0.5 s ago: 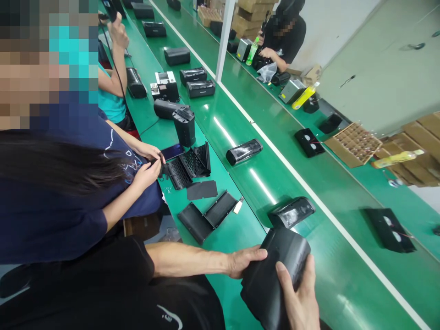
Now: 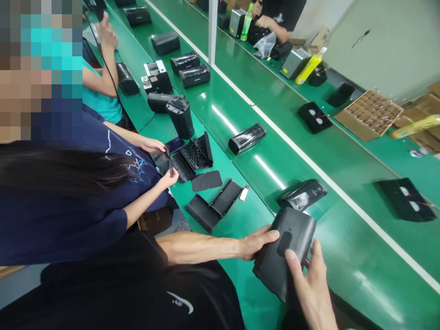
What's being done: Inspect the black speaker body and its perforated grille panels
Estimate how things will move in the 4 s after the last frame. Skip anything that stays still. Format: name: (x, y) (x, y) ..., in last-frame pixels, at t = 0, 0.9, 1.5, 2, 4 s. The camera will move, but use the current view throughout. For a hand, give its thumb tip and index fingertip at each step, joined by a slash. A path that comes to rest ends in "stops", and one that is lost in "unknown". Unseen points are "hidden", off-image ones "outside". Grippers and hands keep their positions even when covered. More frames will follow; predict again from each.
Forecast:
black perforated grille panel: (265, 247) (265, 241) (259, 273) (247, 283) (248, 289)
black speaker body: (286, 252) (283, 244) (259, 275) (247, 285) (256, 279)
left hand: (267, 234)/(282, 245) (282, 244)/(272, 222) (260, 289)/(276, 258) (244, 248)/(240, 247) (241, 246)/(241, 240)
right hand: (284, 249)/(316, 244) (259, 256)/(289, 261) (283, 283)/(288, 271) (275, 291)/(269, 283) (271, 306)/(280, 287)

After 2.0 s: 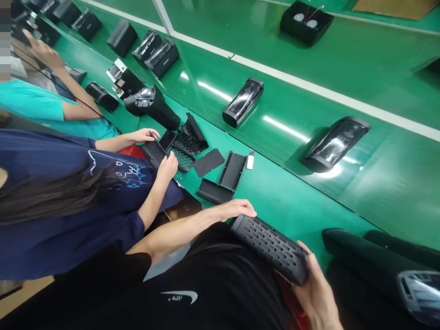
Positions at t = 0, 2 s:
black speaker body: (269, 249) (277, 243)
right hand: (302, 249)/(298, 242) (296, 265)/(309, 243)

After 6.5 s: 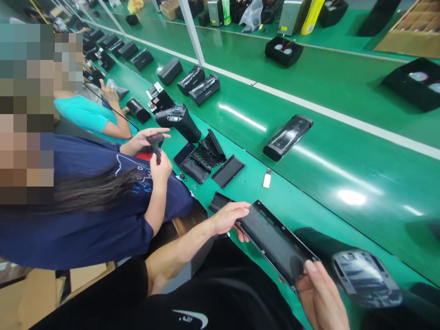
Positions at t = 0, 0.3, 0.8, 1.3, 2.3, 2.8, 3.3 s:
black perforated grille panel: (276, 242) (278, 245) (279, 246) (278, 246) (268, 228) (271, 221) (282, 232)
black speaker body: (347, 266) (347, 266) (347, 266) (347, 266) (347, 266) (357, 261) (320, 263)
left hand: (253, 213)/(254, 216) (254, 219)/(257, 219) (254, 219)/(261, 219) (253, 219)/(261, 216) (251, 227)/(274, 214) (257, 202)/(290, 215) (286, 222)/(304, 229)

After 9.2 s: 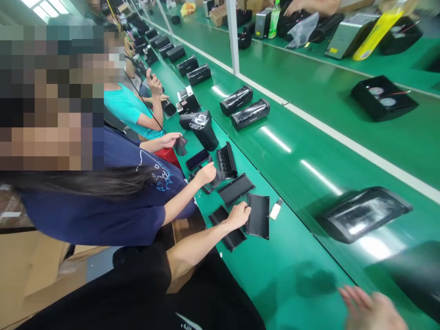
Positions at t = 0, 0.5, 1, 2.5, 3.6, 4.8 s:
black perforated grille panel: (258, 216) (291, 267) (293, 305) (292, 303) (291, 300) (291, 297)
left hand: (251, 208)/(249, 211) (277, 267)/(265, 257) (272, 254)/(271, 256) (273, 265)/(267, 261) (271, 259)/(266, 258) (270, 256)/(268, 256)
right hand: (336, 274)/(343, 280) (320, 310)/(313, 308) outside outside outside (318, 329)/outside

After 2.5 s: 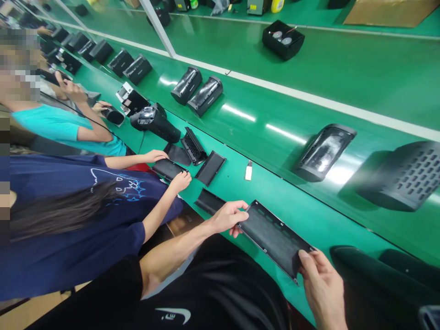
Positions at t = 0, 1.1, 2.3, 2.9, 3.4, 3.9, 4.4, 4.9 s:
black perforated grille panel: (275, 238) (274, 237) (274, 235) (275, 234) (276, 233) (261, 217) (247, 201) (242, 205)
black speaker body: (324, 153) (324, 153) (324, 153) (324, 153) (324, 153) (324, 153) (365, 156) (297, 223)
left hand: (251, 217)/(248, 217) (250, 213)/(247, 215) (249, 212)/(249, 213) (249, 212)/(251, 211) (250, 202)/(251, 210) unknown
right hand: (300, 250)/(303, 255) (297, 248)/(303, 253) (299, 247)/(300, 252) (299, 245)/(301, 252) (310, 246)/(306, 248) (315, 204)/(317, 203) (360, 163)/(426, 161) (308, 221)/(335, 206)

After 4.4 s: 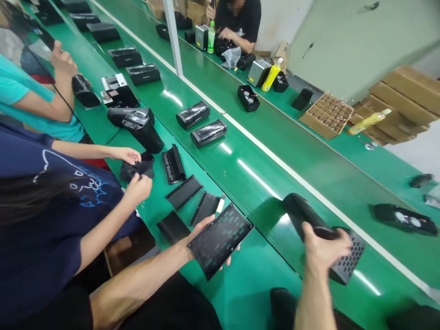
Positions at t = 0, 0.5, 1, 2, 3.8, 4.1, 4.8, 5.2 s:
black perforated grille panel: (220, 240) (215, 244) (221, 256) (238, 279) hidden hidden outside outside
black speaker body: (306, 218) (255, 275) (251, 284) (240, 307) outside outside outside outside
left hand: (216, 215)/(240, 239) (208, 219)/(234, 240) (210, 228)/(239, 252) (243, 267)/(258, 272) (235, 256)/(246, 241) (235, 268)/(247, 250) (212, 287)/(226, 261) (212, 280)/(223, 260)
right hand: (303, 222)/(333, 229) (266, 267)/(285, 255) unknown

